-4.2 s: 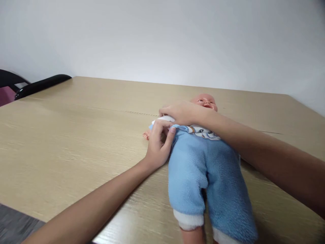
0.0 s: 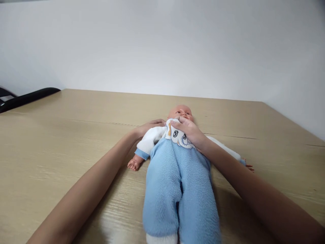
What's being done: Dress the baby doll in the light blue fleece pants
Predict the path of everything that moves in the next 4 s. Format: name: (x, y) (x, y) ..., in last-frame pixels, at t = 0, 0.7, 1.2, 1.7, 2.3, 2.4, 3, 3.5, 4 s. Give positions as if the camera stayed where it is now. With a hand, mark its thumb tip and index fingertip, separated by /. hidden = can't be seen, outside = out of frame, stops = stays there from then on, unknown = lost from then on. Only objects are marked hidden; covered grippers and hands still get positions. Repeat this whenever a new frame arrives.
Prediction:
left hand: (168, 127)/(168, 128) (159, 140)/(163, 129) (155, 141)/(160, 128) (153, 157)/(153, 149) (175, 135)/(172, 130) (199, 138)/(195, 131) (208, 144)/(211, 139) (214, 148)/(216, 139) (205, 137)/(203, 135)
right hand: (169, 122)/(173, 125) (177, 131)/(186, 135) (181, 130)/(187, 127) (221, 157)/(223, 148) (234, 160)/(238, 144) (235, 158)/(242, 141) (226, 138)/(229, 132) (210, 153)/(206, 141) (213, 150)/(206, 151)

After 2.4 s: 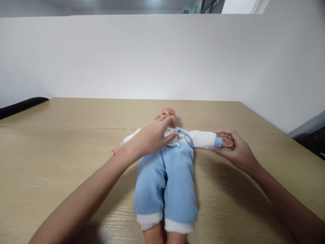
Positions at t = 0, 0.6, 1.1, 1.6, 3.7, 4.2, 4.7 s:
left hand: (178, 133)/(176, 128) (189, 139)/(191, 135) (191, 141)/(192, 134) (186, 133)/(184, 132) (178, 125)/(179, 123) (181, 128)/(182, 126) (182, 128)/(178, 127)
right hand: (211, 149)/(217, 135) (203, 133)/(207, 128) (191, 146)/(187, 136) (192, 143)/(187, 144) unknown

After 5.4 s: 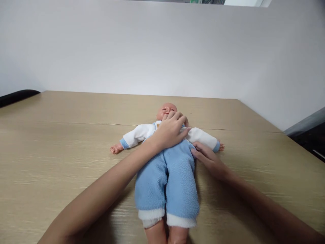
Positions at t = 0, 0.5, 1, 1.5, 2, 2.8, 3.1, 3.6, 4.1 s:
baby doll in white top: (167, 144) (167, 145) (168, 145) (167, 151) (168, 150) (171, 150) (171, 150) (169, 145) (168, 146)
left hand: (189, 129)/(186, 126) (192, 140)/(188, 140) (190, 133)/(190, 131) (144, 221)/(135, 192) outside/(142, 206) outside/(144, 204) (165, 178)/(166, 159) (198, 145)/(201, 128) (199, 137)/(201, 127)
right hand: (190, 149)/(192, 154) (192, 142)/(195, 145) (195, 159)/(194, 153) outside/(156, 201) (176, 235)/(162, 212) (206, 239)/(201, 207) (211, 160)/(212, 146) (208, 147)/(212, 138) (210, 147)/(224, 132)

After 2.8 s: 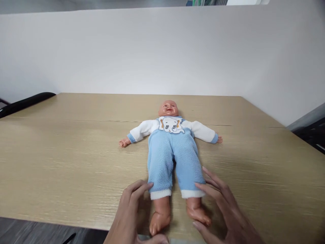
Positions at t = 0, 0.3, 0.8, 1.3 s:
left hand: (163, 237)/(149, 185) (166, 162)/(167, 147) (198, 139)/(202, 124) (199, 131)/(201, 122)
right hand: (202, 217)/(198, 189) (209, 151)/(211, 139) (208, 141)/(213, 133) (209, 141)/(223, 127)

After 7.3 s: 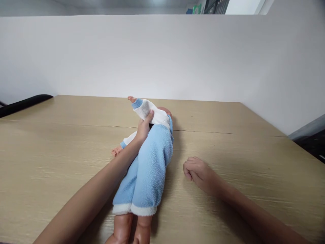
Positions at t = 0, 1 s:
baby doll in white top: (155, 139) (167, 149)
light blue fleece pants: (147, 164) (165, 170)
left hand: (154, 110)/(158, 111) (173, 130)/(172, 124)
right hand: (189, 170)/(193, 179) (206, 141)/(198, 139)

